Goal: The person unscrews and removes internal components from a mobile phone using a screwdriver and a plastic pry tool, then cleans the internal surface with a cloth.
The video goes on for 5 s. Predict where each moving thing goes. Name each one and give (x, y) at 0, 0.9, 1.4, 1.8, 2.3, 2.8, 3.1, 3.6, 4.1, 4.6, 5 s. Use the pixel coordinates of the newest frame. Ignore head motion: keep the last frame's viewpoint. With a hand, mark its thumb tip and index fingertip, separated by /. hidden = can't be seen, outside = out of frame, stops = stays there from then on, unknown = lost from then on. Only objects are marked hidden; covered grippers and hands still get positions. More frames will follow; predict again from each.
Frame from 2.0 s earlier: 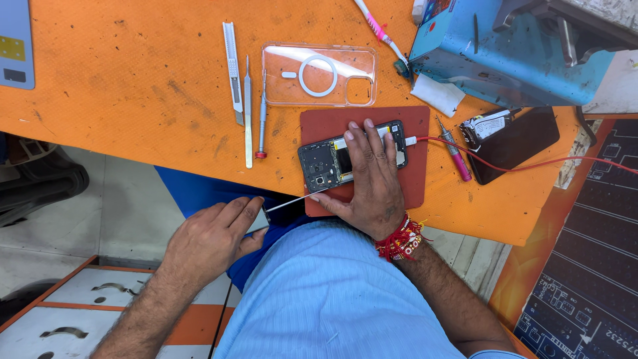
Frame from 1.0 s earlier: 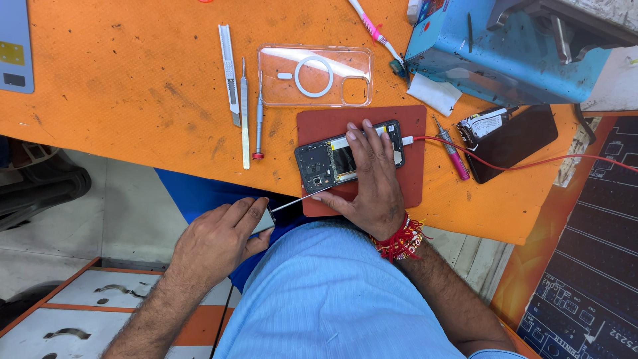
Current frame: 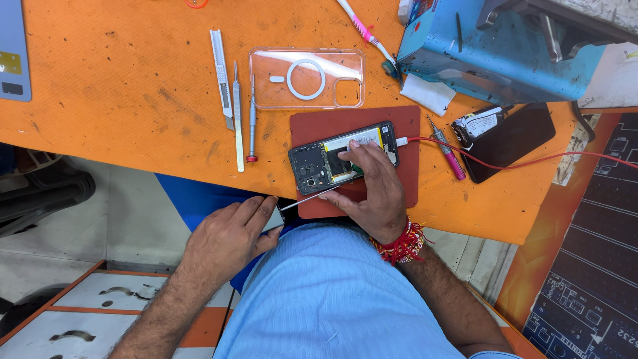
grey electric glue remover with thin metal rod: (270, 220) (291, 260) (265, 227) (263, 215) (267, 213) (273, 213) (279, 212) (289, 210) (298, 208) (302, 207) (309, 205)
left hand: (281, 237)/(270, 197) (298, 280)/(300, 239) (278, 248)/(269, 206) (276, 236)/(264, 196) (279, 236)/(267, 196) (284, 234)/(274, 194) (290, 233)/(279, 193) (300, 230)/(285, 192) (309, 228)/(296, 189) (311, 226)/(300, 185) (318, 222)/(306, 184)
right hand: (321, 198)/(353, 144) (381, 235)/(389, 232) (368, 216)/(391, 190) (329, 191)/(364, 148) (331, 192)/(371, 146) (336, 190)/(380, 145) (338, 189)/(387, 144) (347, 188)/(405, 144) unknown

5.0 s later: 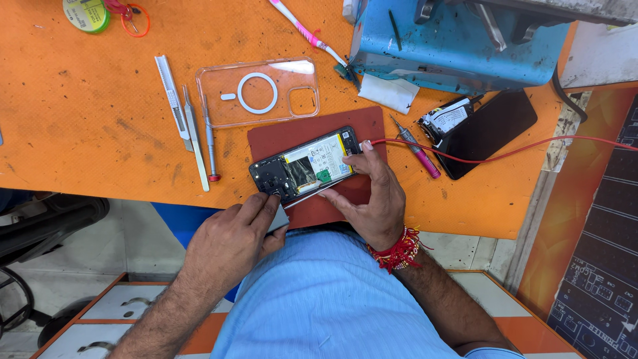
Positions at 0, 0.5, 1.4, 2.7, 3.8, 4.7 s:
grey electric glue remover with thin metal rod: (277, 219) (280, 218) (277, 253) (264, 287) (95, 153) (95, 153)
left hand: (286, 237)/(271, 199) (287, 235)/(274, 198) (284, 273)/(280, 230) (261, 323)/(271, 273) (159, 162)/(116, 141) outside
right hand: (324, 193)/(366, 145) (326, 192)/(366, 146) (354, 226)/(347, 217) (369, 248)/(377, 246) (315, 222)/(318, 200) (289, 230)/(295, 209)

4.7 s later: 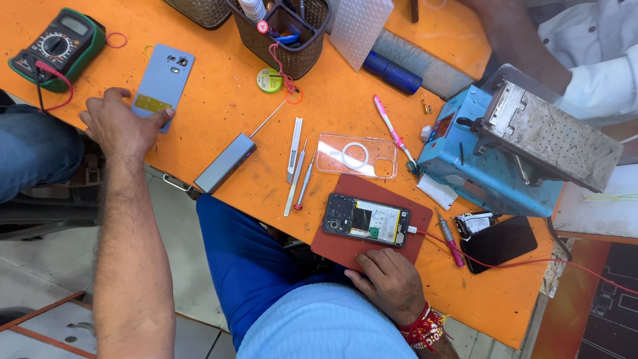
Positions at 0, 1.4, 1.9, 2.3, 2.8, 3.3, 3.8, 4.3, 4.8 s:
phone back cover, grey inside and black outside: (162, 88) (372, 264) (447, 242) (445, 259) (407, 299) (394, 285) (385, 257) (391, 259) (378, 202)
left hand: (171, 113)/(126, 97) (376, 220)/(372, 219) (422, 248)/(420, 249) (382, 295)/(384, 284) (394, 312)/(394, 297) (386, 315)/(404, 314) (373, 279)/(388, 275) (364, 283)/(374, 276) (351, 244)/(345, 229)
right hand: (349, 275)/(361, 257) (402, 265)/(396, 274) (484, 241)/(462, 237) (489, 269)/(468, 261) (475, 292)/(462, 290) (443, 302)/(432, 257) (402, 293)/(408, 230) (467, 284)/(395, 225) (404, 214)/(397, 199)

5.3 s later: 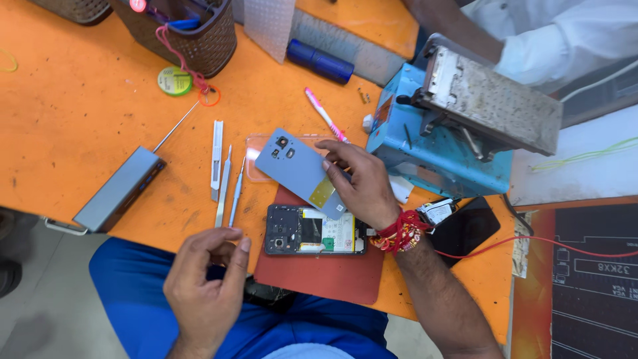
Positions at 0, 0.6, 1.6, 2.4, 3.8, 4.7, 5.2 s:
phone back cover, grey inside and black outside: (303, 173) (302, 175) (304, 169) (296, 161) stops
blue and white glue tube: hidden hidden hidden hidden (406, 150) (361, 183) (324, 223)
small glue tube cap with pin: hidden hidden hidden hidden hidden (396, 186) (341, 245)
left hand: (243, 243)/(232, 233) (231, 214)/(222, 205) (238, 209)/(230, 199) (244, 207)/(232, 191) (253, 197)/(246, 160) (316, 213)/(323, 148) (318, 202)/(320, 174)
right hand: (325, 165)/(318, 147) (327, 168)/(326, 145) (329, 169)/(330, 149) outside (408, 169)/(432, 156) (382, 191)/(384, 171) (326, 253)/(340, 214)

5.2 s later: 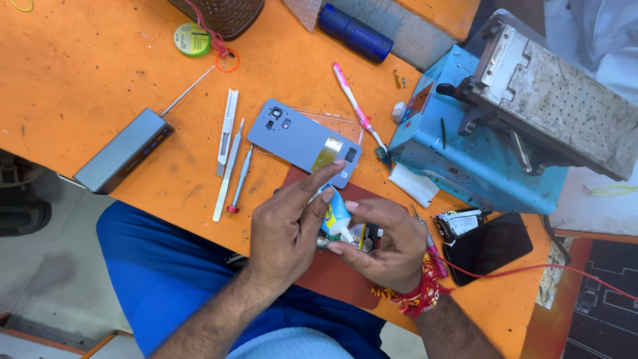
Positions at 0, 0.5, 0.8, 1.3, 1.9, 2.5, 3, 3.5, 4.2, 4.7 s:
blue and white glue tube: (336, 214) (324, 225) (315, 220) (322, 227) (330, 235) (341, 248) (336, 245) (325, 241) (280, 211) (325, 202)
small glue tube cap with pin: (351, 240) (355, 243) (350, 227) (362, 220) (369, 227) (362, 222) (367, 229) (376, 229) (448, 180) hidden
left hand: (332, 192)/(339, 161) (330, 216)/(330, 228) (309, 207)/(329, 240) (321, 221)/(331, 242) (340, 232)/(336, 252) (358, 254)/(326, 236) (358, 263)/(332, 240) (339, 253)/(332, 248) (284, 214)/(294, 221) (343, 200)/(325, 207)
right hand: (335, 246)/(356, 207) (342, 246)/(344, 215) (343, 239)/(352, 212) (361, 222)/(370, 215) (368, 222)/(386, 224) (361, 222)/(369, 216) (364, 227)/(379, 229) (377, 227)/(386, 224) (449, 175)/(459, 177) (414, 169)/(428, 182)

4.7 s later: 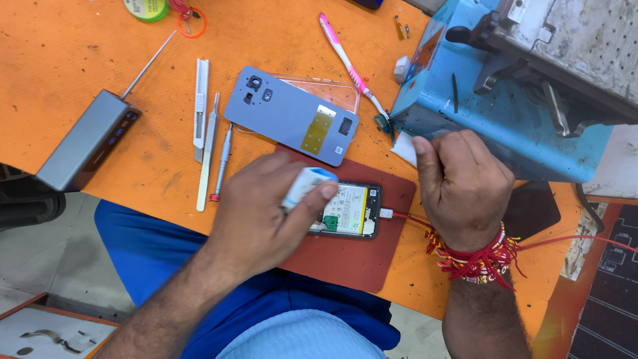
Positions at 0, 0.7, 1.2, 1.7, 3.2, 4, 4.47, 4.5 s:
blue and white glue tube: (309, 186) (363, 184) (363, 182) (361, 183) (329, 180) (301, 176) (283, 175) (283, 175)
left hand: (328, 185)/(310, 192) (384, 195)/(364, 184) (384, 193)/(365, 181) (382, 194)/(362, 185) (349, 187)/(329, 189) (321, 183)/(306, 184) (305, 181)/(291, 184) (304, 181)/(289, 184)
right hand: (418, 138)/(435, 153) (417, 132)/(428, 133) (417, 131)/(426, 134) (416, 132)/(426, 136) stops

